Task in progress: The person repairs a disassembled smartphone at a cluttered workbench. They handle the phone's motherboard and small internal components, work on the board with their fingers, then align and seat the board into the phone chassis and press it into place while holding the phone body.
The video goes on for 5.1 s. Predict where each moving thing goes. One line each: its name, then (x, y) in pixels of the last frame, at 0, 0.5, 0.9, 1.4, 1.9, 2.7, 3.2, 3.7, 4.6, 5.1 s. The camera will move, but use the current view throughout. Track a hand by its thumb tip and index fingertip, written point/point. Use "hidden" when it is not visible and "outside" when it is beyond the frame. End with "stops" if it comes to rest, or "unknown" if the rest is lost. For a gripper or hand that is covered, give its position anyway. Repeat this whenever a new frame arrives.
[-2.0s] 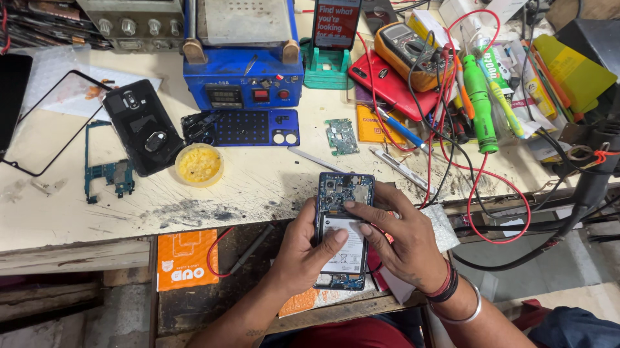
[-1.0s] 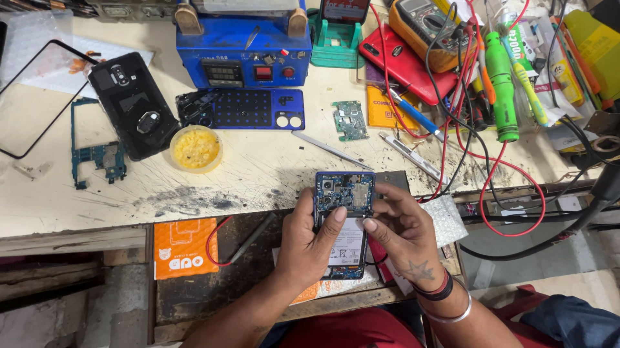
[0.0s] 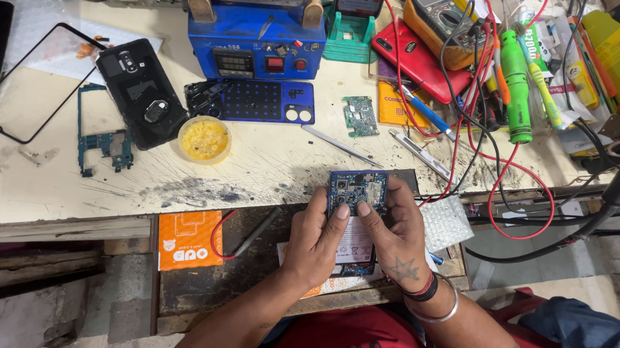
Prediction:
left hand: (346, 207)/(350, 200) (349, 208)/(348, 196) (348, 204)/(348, 199) (349, 205)/(351, 197) (351, 208)/(354, 195) (351, 208)/(355, 196) (359, 216)/(361, 191) (357, 216)/(363, 196) (355, 216)/(362, 204) (358, 215)/(365, 198)
right hand: (360, 207)/(369, 180) (359, 205)/(367, 179) (358, 206)/(366, 179) (361, 209)/(371, 181) (363, 212)/(373, 184) (364, 213)/(375, 183) (371, 210)/(379, 185) stops

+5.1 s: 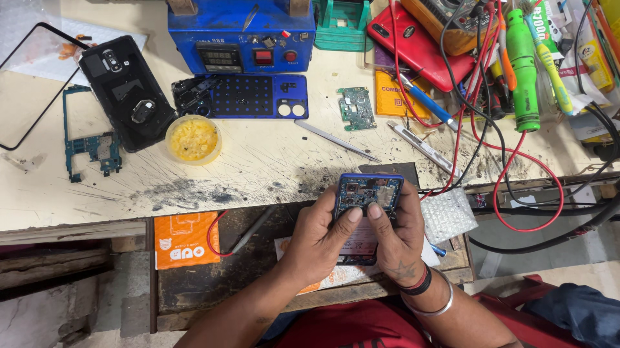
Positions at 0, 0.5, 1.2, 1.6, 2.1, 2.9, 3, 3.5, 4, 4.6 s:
left hand: (357, 210)/(365, 192) (357, 210)/(363, 191) (352, 208)/(361, 178) (351, 207)/(361, 180) (351, 208)/(359, 181) (350, 209)/(359, 183) (350, 209)/(358, 181) (347, 211)/(353, 178) (342, 211)/(350, 182) (341, 213)/(348, 184)
right hand: (372, 207)/(381, 181) (372, 208)/(379, 183) (380, 200)/(390, 168) (379, 201)/(390, 169) (378, 202)/(388, 171) (374, 205)/(386, 172) (375, 204)/(386, 172) (372, 203)/(387, 169) (368, 206)/(384, 173) (366, 209)/(383, 176)

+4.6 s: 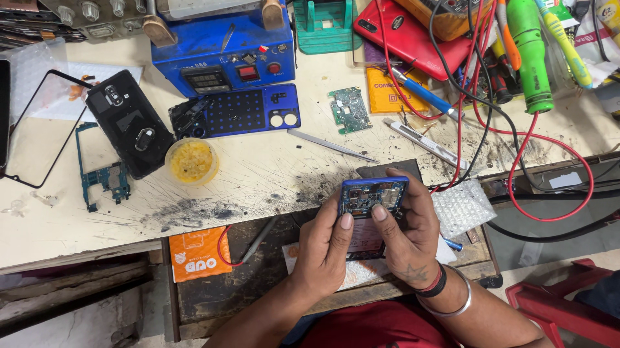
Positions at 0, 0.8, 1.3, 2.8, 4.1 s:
opened blue smartphone with exposed motherboard and battery: (369, 218) (371, 217) (379, 216) (379, 224) (378, 227)
left hand: (348, 216)/(354, 186) (349, 215)/(354, 185) (360, 210)/(363, 176) (373, 220)/(365, 174) (371, 226)/(365, 174)
right hand: (376, 209)/(391, 173) (376, 208)/(391, 172) (383, 205)/(404, 162) (378, 219)/(386, 181) (373, 219)/(383, 181)

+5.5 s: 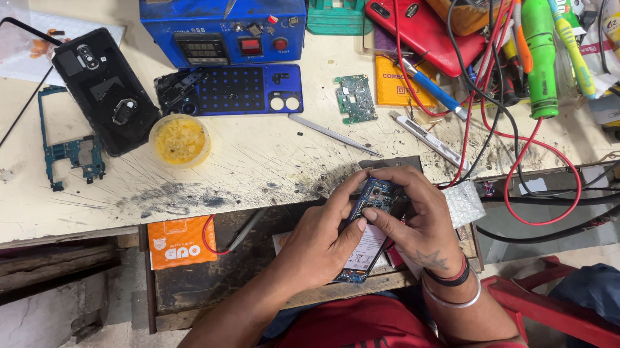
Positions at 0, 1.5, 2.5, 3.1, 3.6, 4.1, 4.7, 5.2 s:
opened blue smartphone with exposed motherboard and battery: (369, 228) (368, 228) (353, 216) (353, 217) (351, 217) (349, 213) (340, 209) (338, 207)
left hand: (364, 221)/(360, 166) (363, 221)/(360, 169) (339, 205)/(346, 170) (333, 199)/(346, 170) (331, 201)/(345, 173) (333, 204)/(341, 178) (341, 207)/(342, 196) (337, 205)/(335, 193)
right hand: (365, 215)/(374, 175) (365, 217)/(371, 176) (358, 225)/(373, 204) (358, 223)/(372, 201) (355, 226)/(369, 201) (357, 219)/(361, 195) (360, 211)/(363, 180) (364, 205)/(368, 192)

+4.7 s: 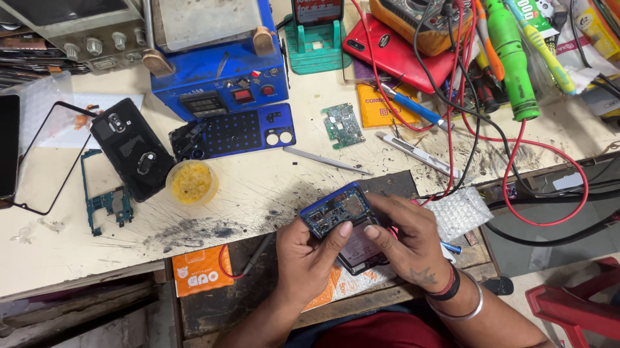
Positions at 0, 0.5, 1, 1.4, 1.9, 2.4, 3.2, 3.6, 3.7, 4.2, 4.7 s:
opened blue smartphone with exposed motherboard and battery: (347, 228) (345, 226) (344, 223) (339, 219) (338, 220) (338, 221) (334, 221) (341, 224) (342, 225) stops
left hand: (347, 226)/(347, 215) (343, 224)/(341, 213) (343, 220)/(341, 212) (341, 218)/(339, 212) (340, 217)/(337, 214) (342, 215)/(337, 217) (331, 216)/(329, 211) (338, 217)/(334, 206) (338, 218)/(335, 204) (343, 223)/(338, 206) (346, 224)/(339, 203)
right hand: (368, 227)/(367, 198) (370, 221)/(372, 209) (366, 220)/(360, 207) (364, 221)/(353, 202) (360, 222)/(350, 202) (362, 228)/(348, 203) (362, 218)/(362, 201) (366, 213)/(367, 197) (367, 212)/(366, 196) (369, 215)/(366, 205) (370, 215)/(369, 205)

